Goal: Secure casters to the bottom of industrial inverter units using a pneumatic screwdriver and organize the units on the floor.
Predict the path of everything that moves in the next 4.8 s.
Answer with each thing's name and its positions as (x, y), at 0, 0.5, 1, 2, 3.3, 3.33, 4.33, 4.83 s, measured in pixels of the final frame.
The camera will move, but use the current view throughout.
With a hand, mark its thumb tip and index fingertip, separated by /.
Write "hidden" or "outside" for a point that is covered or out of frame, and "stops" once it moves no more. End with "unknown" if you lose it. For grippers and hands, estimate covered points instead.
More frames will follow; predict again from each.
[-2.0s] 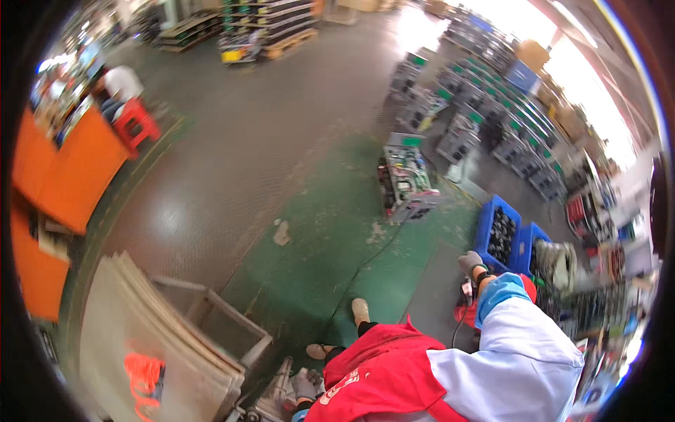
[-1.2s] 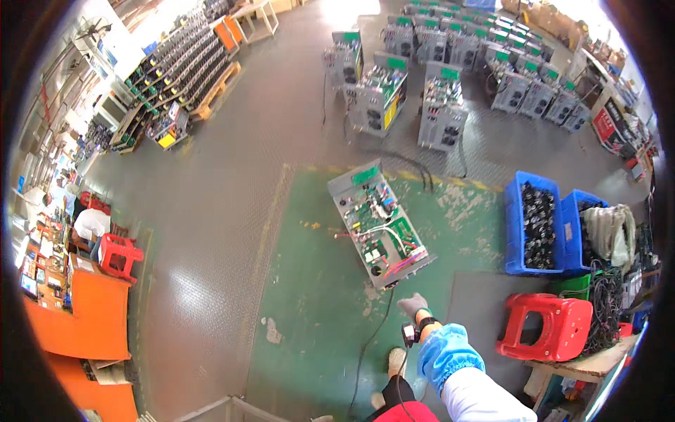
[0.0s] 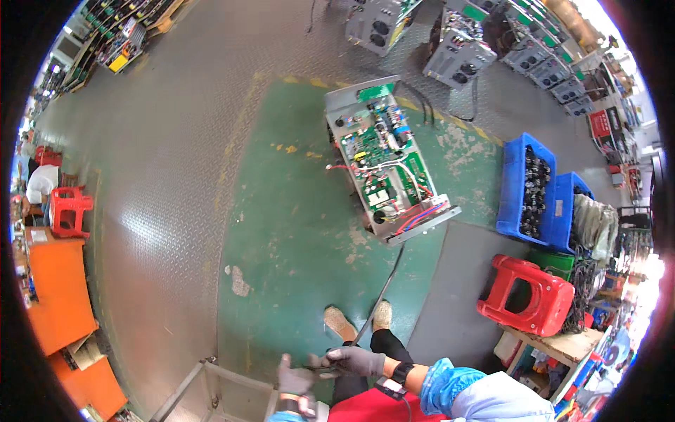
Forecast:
open-top grey inverter unit: (386, 160) (386, 160) (376, 166) (287, 73) (290, 4) (290, 3) outside outside
left hand: (285, 354)/(304, 353) (361, 231)/(352, 218) (409, 259)/(392, 238) (318, 117)/(310, 109) (264, 14)/(266, 15) (264, 12)/(264, 14) outside outside
right hand: (332, 354)/(320, 360) (443, 245)/(453, 213) (440, 225)/(430, 209) (346, 86)/(335, 80) (297, 21)/(298, 16) (294, 19)/(296, 15) outside outside

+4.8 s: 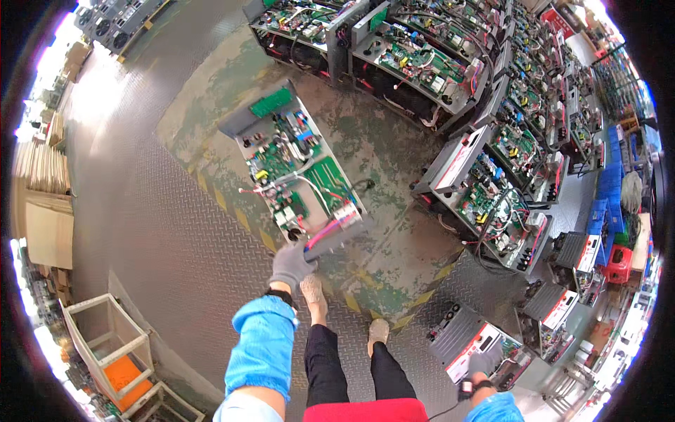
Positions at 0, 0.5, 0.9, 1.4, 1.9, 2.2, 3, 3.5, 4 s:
open-top grey inverter unit: (295, 174) (264, 107) (274, 94) (279, 91) (280, 67) (278, 61) (295, 55) (296, 54) (292, 49)
open-top grey inverter unit: (485, 200) (485, 200) (485, 200) (485, 200) (485, 200) (485, 200) (500, 203) (474, 181) (436, 146)
left hand: (316, 262)/(305, 245) (273, 173)/(259, 152) (274, 158)/(261, 140) (283, 154)/(280, 144) (292, 98)/(291, 94) (291, 88)/(288, 84) (309, 87)/(305, 81) (313, 87)/(310, 81) (319, 86)/(313, 82)
right hand: (470, 351)/(487, 338) (380, 395)/(376, 393) (400, 322)/(406, 319) (350, 277)/(379, 268) (327, 257)/(360, 258) (330, 256)/(360, 260) (474, 184)/(480, 189) (425, 160)/(433, 166) (366, 109)/(376, 117)

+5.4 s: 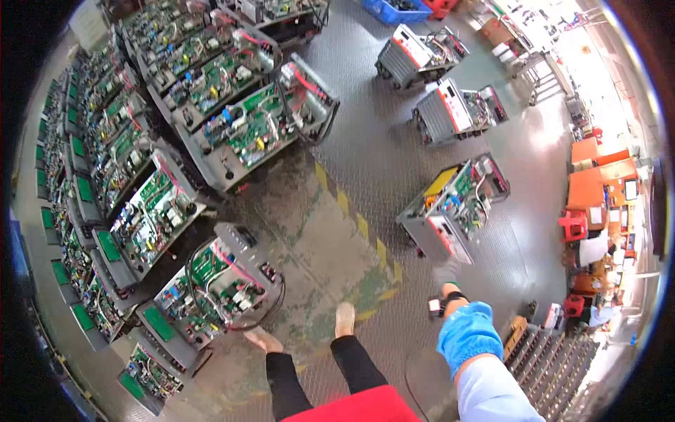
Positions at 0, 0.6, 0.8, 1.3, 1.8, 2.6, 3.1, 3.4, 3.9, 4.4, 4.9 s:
open-top grey inverter unit: (454, 206) (450, 221) (438, 240) (372, 323) (297, 374) (221, 405) (212, 408) (213, 407) (207, 412) (214, 409) (214, 409)
left hand: outside (284, 421)/(286, 420) outside outside (284, 419)/(273, 418) outside outside outside (251, 419)/(236, 418) outside (320, 390)/(319, 386)
right hand: (428, 269)/(442, 258) (455, 260)/(457, 247) (437, 282)/(440, 268) (348, 367)/(353, 347) (325, 393)/(324, 380) (259, 416)/(269, 403) (244, 419)/(252, 411) (242, 420)/(250, 412) (307, 421)/(311, 408) (441, 388)/(446, 384) (442, 336)/(441, 333)

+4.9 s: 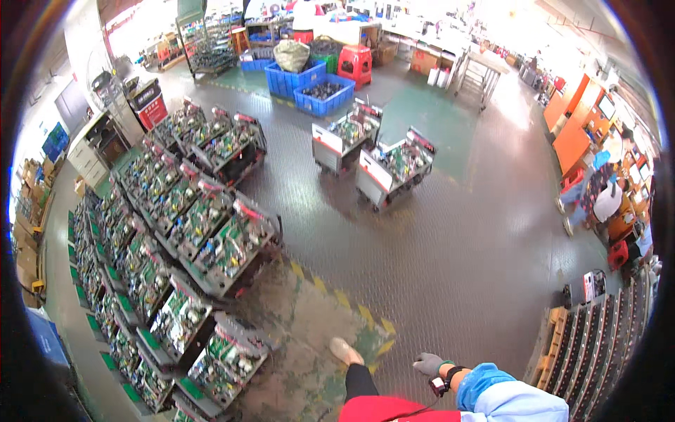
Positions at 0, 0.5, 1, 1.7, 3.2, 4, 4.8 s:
open-top grey inverter unit: (395, 169) (395, 169) (393, 171) (395, 200) (322, 390) (296, 407) (291, 421)
left hand: outside (328, 358)/(332, 362) (422, 367)/(419, 369) (414, 364)/(414, 366) (342, 396)/(344, 399) (343, 384)/(342, 382) (329, 410)/(327, 403)
right hand: (417, 366)/(421, 364) (404, 212)/(410, 209) (392, 184)/(394, 179) (409, 219)/(408, 217) (323, 336)/(319, 339) (304, 359)/(299, 365) (277, 380)/(271, 387)

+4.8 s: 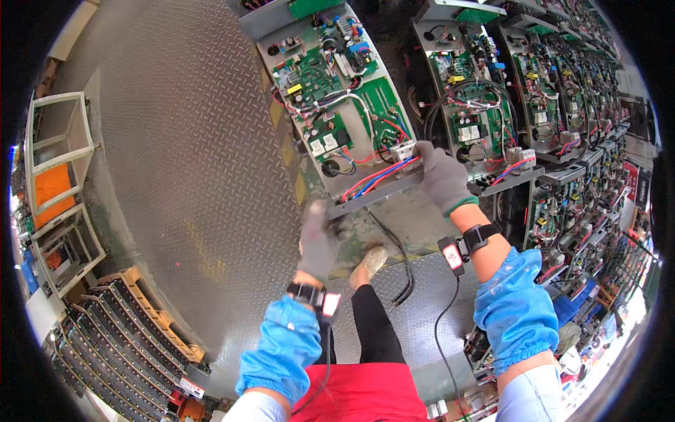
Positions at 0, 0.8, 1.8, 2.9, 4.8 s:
open-top grey inverter unit: (332, 105) (332, 100) (332, 91) stops
open-top grey inverter unit: (495, 344) (495, 344) (495, 344) (496, 348) (478, 295)
left hand: (325, 205)/(338, 206) (215, 247)/(225, 246) (281, 240)/(279, 238) (415, 357)/(407, 350) (458, 293)/(456, 284)
right hand: (428, 168)/(422, 147) (422, 164)/(418, 148) (412, 377)/(412, 374) (501, 349)/(498, 349) (490, 332)/(502, 334)

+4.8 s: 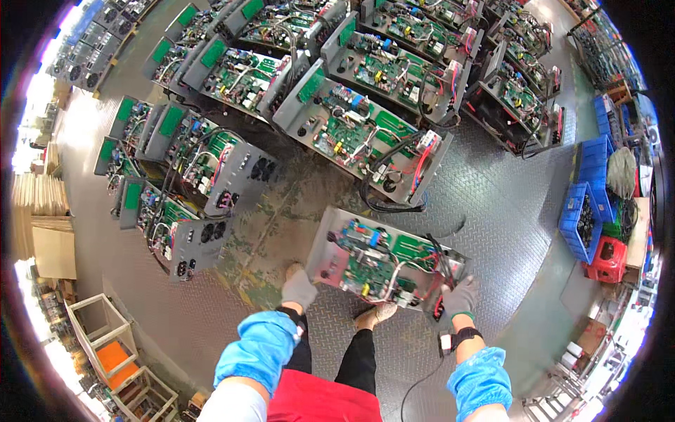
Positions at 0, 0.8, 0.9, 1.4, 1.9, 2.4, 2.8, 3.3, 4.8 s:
open-top grey inverter unit: (385, 264) (316, 217) (309, 214) (321, 215) (321, 215) hidden hidden hidden hidden
left hand: (313, 283)/(307, 276) (235, 213)/(227, 201) (231, 217)/(222, 204) (293, 332)/(292, 322) (360, 322)/(358, 319) (463, 273)/(457, 268) (581, 278)/(577, 278) (575, 282)/(570, 281) (598, 271)/(595, 271)
right hand: (446, 288)/(475, 276) (371, 256)/(397, 259) (362, 250)/(388, 255) (394, 383)/(396, 386) (437, 402)/(431, 399) unknown

